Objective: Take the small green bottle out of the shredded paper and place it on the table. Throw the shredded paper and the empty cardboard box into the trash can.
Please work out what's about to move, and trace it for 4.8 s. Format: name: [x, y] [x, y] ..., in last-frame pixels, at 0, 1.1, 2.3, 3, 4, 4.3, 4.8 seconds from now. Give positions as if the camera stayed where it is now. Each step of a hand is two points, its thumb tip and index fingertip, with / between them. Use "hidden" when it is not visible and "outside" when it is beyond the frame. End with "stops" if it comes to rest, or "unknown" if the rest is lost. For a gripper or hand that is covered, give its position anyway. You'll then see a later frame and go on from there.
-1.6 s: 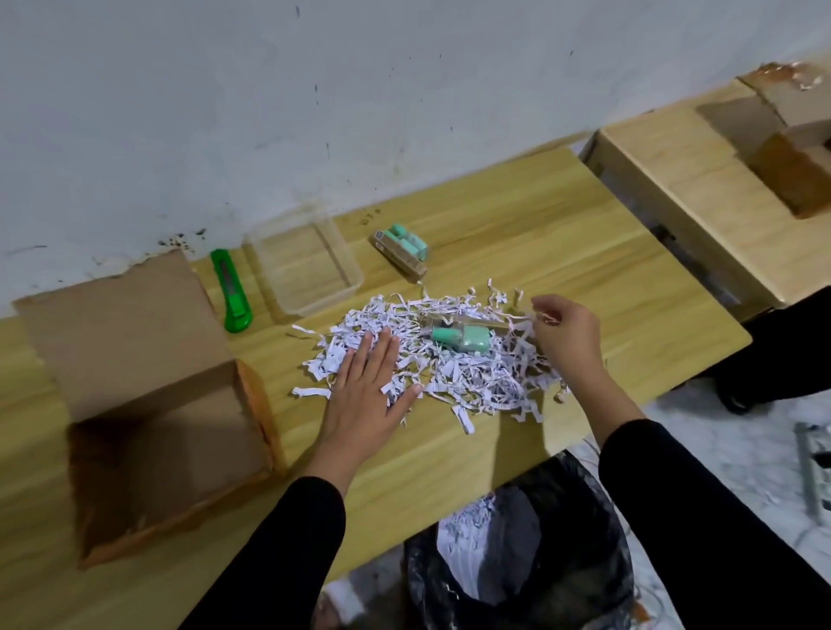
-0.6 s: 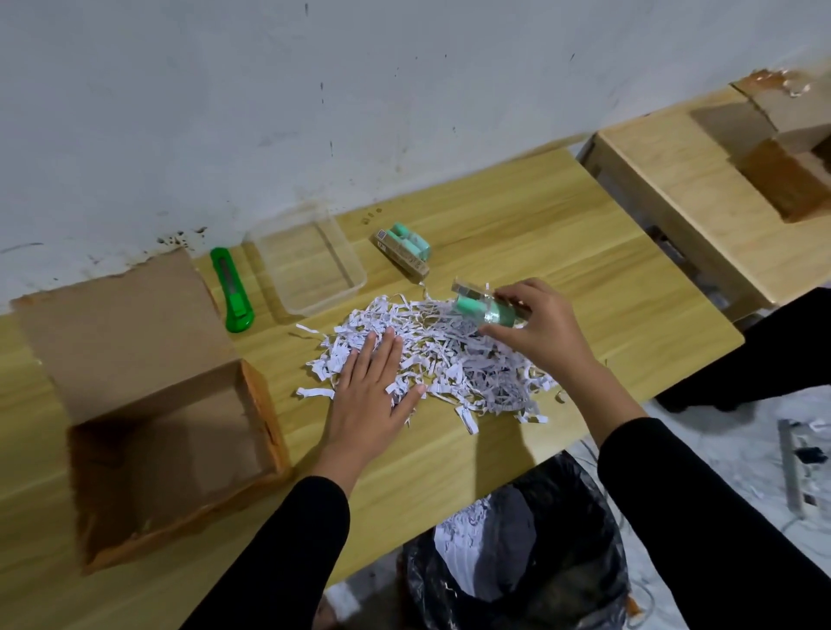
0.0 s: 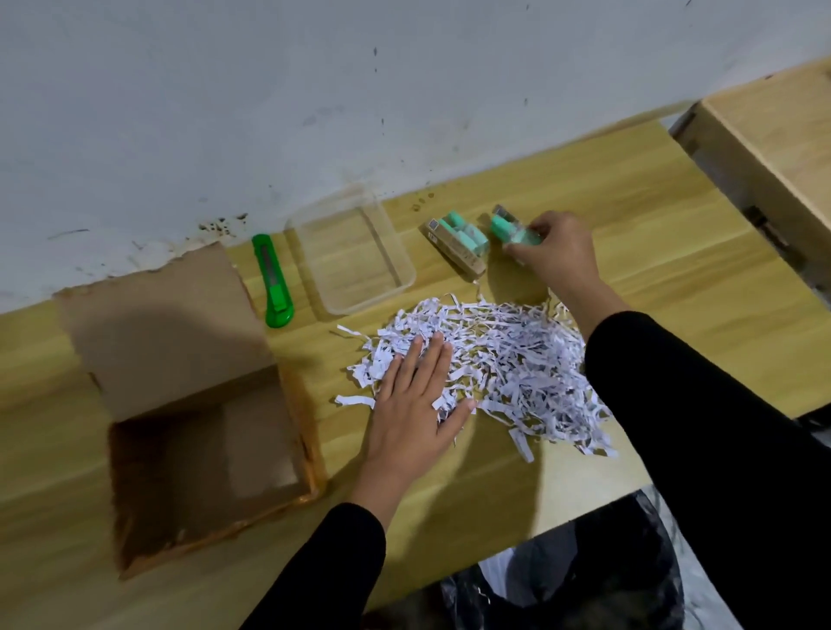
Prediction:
white shredded paper: [487, 366] [492, 361] [491, 376] [624, 539] [504, 541] stops
left hand: [473, 395]/[448, 339] [469, 395]/[415, 308] [488, 408]/[500, 354] outside/[659, 595] outside/[631, 576] [632, 539]/[613, 479] [92, 497]/[48, 460]
right hand: [503, 244]/[526, 229] [571, 416]/[601, 318] [528, 408]/[507, 361] outside/[701, 589] outside/[686, 600] [658, 547]/[663, 481] [269, 459]/[292, 396]

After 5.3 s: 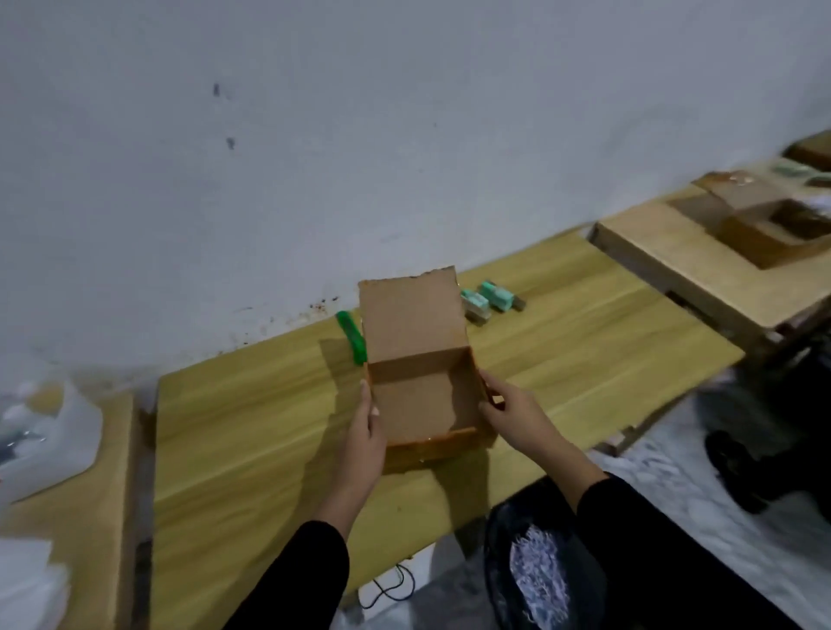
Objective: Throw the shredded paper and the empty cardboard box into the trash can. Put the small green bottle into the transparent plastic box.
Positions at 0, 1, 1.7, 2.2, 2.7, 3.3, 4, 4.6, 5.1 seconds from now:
small green bottle pack with brown strip: [500, 296] [500, 296] [500, 296] [500, 296] [488, 290] [480, 296] [453, 283] [405, 294] [416, 298]
small green bottle pack with brown carton: [475, 307] [475, 307] [475, 307] [475, 307] [475, 307] [464, 298] [436, 287] [393, 303] [400, 306]
open brown cardboard box: [422, 377] [581, 558] [540, 571] [540, 571] hidden hidden hidden hidden hidden
left hand: [374, 405]/[361, 376] [607, 551]/[591, 521] [656, 475]/[637, 454] [447, 306]/[431, 302] [386, 316]/[369, 304] [387, 315]/[372, 301] [395, 318]/[379, 302] [385, 315]/[372, 297] [386, 317]/[373, 299]
right hand: [479, 401]/[472, 365] [711, 622]/[704, 588] [704, 508]/[707, 484] [552, 323]/[556, 305] [458, 308]/[490, 276] [456, 307]/[484, 288] [432, 296]/[454, 274] [396, 317]/[408, 292] [402, 318]/[412, 286]

